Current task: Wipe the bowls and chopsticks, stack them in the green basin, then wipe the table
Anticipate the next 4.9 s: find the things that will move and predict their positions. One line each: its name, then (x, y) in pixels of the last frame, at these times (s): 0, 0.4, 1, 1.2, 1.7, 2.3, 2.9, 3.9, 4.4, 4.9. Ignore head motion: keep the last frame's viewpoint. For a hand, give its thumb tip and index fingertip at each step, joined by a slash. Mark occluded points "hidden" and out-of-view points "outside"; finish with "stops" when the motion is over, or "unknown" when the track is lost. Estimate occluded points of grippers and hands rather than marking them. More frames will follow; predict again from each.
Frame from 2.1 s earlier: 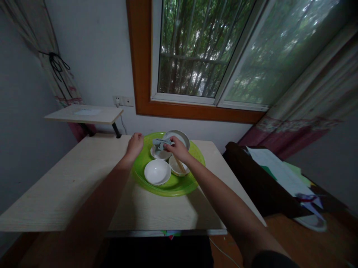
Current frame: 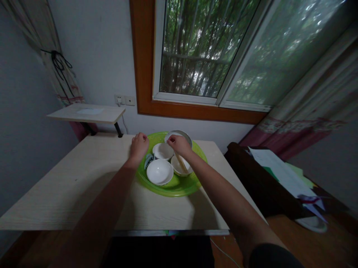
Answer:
bundle of wooden chopsticks: (180, 160) (179, 157) (178, 153) (177, 152) (173, 146) (179, 139) (181, 140) (148, 149) (149, 157) (150, 164)
left hand: (145, 139)/(147, 139) (146, 140)/(148, 140) (149, 141)/(150, 142) (155, 141)/(156, 135) (160, 144)/(160, 145) (156, 140)/(156, 139) (161, 145)/(165, 143) (140, 152)/(142, 152) unknown
right hand: (167, 140)/(167, 142) (174, 153)/(177, 153) (173, 145)/(174, 149) (170, 145)/(171, 148) (167, 147)/(168, 149) (180, 135)/(180, 137) (182, 134)/(183, 136) (182, 139)/(180, 143) (188, 157)/(186, 155) unknown

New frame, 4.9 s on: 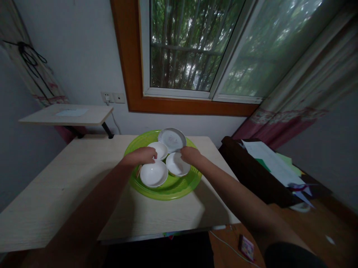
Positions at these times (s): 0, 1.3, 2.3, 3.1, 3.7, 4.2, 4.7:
bundle of wooden chopsticks: (139, 170) (149, 175) stops
white ceramic bowl: hidden (160, 162) (155, 170) (175, 165) (175, 166) (176, 164) (177, 161)
white ceramic bowl: (154, 174) (154, 174) (154, 174) (173, 176) (173, 177) (175, 174) (176, 172)
left hand: (153, 162)/(155, 160) (148, 137)/(150, 141) unknown

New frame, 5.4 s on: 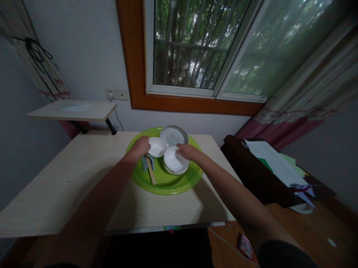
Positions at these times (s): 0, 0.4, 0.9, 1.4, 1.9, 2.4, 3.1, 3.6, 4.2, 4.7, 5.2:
left hand: (147, 145)/(150, 142) (147, 146)/(149, 141) (147, 144)/(148, 141) (156, 149)/(159, 149) (158, 151)/(158, 154) (163, 154)/(164, 153) (164, 158)/(165, 156) (165, 158)/(160, 157) (164, 155)/(160, 158) (164, 157)/(160, 159) (163, 153)/(160, 156)
right hand: (178, 152)/(177, 148) (180, 154)/(177, 150) (181, 153)/(181, 152) (180, 155)/(180, 153) (181, 156)/(180, 153) (181, 158)/(180, 159) (181, 157)/(179, 153) (180, 153)/(180, 150) (180, 154)/(180, 153) (178, 154)/(178, 149) (178, 154)/(178, 150)

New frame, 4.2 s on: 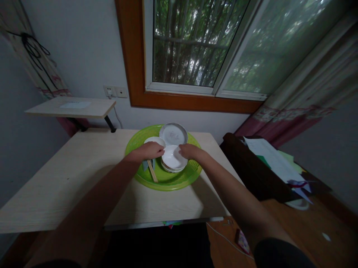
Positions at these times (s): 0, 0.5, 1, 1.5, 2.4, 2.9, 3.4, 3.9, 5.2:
white ceramic bowl: (154, 141) (154, 141) (154, 141) (155, 144) (157, 142) (159, 132) (167, 133) (173, 136) (173, 152)
left hand: (164, 152)/(160, 155) (164, 154)/(160, 156) (163, 150)/(160, 154) (157, 155)/(156, 155) (159, 150)/(158, 149) (159, 142)/(159, 142) (163, 145)/(162, 145) (164, 143)/(165, 139) (162, 144)/(165, 142)
right hand: (180, 151)/(180, 150) (178, 151)/(178, 146) (178, 151)/(177, 147) (180, 149)/(180, 144) (179, 152)/(179, 147) (176, 142)/(180, 147) (175, 133)/(174, 136) (185, 139)/(182, 142) (184, 151)/(181, 153)

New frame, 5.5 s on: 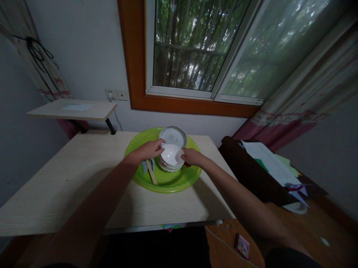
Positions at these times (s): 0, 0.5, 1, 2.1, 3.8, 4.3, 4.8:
white ceramic bowl: (171, 165) (171, 165) (171, 165) (170, 164) (166, 162) (168, 156) (168, 146)
white ceramic bowl: (171, 169) (171, 169) (171, 169) (171, 169) (167, 169) (168, 163) (169, 155)
white ceramic bowl: (172, 155) (171, 155) (171, 155) (172, 155) (167, 157) (171, 151) (173, 142)
left hand: (163, 150)/(166, 144) (162, 152)/(162, 154) (162, 152)/(161, 155) (154, 160)/(158, 160) (155, 169)/(160, 163) (157, 162)/(159, 159) (159, 155)/(164, 149)
right hand: (183, 157)/(180, 157) (180, 154)/(178, 151) (181, 155)/(178, 152) (180, 157)/(176, 149) (174, 162)/(167, 153) (177, 158)/(171, 148) (176, 153)/(173, 146)

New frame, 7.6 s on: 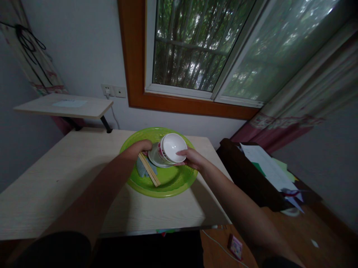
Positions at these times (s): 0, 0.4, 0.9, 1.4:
bundle of wooden chopsticks: (149, 169) (149, 169) (153, 175) (147, 176)
left hand: (154, 155)/(152, 155) (147, 158)/(144, 158) (135, 172)/(138, 168) (134, 162)/(136, 162)

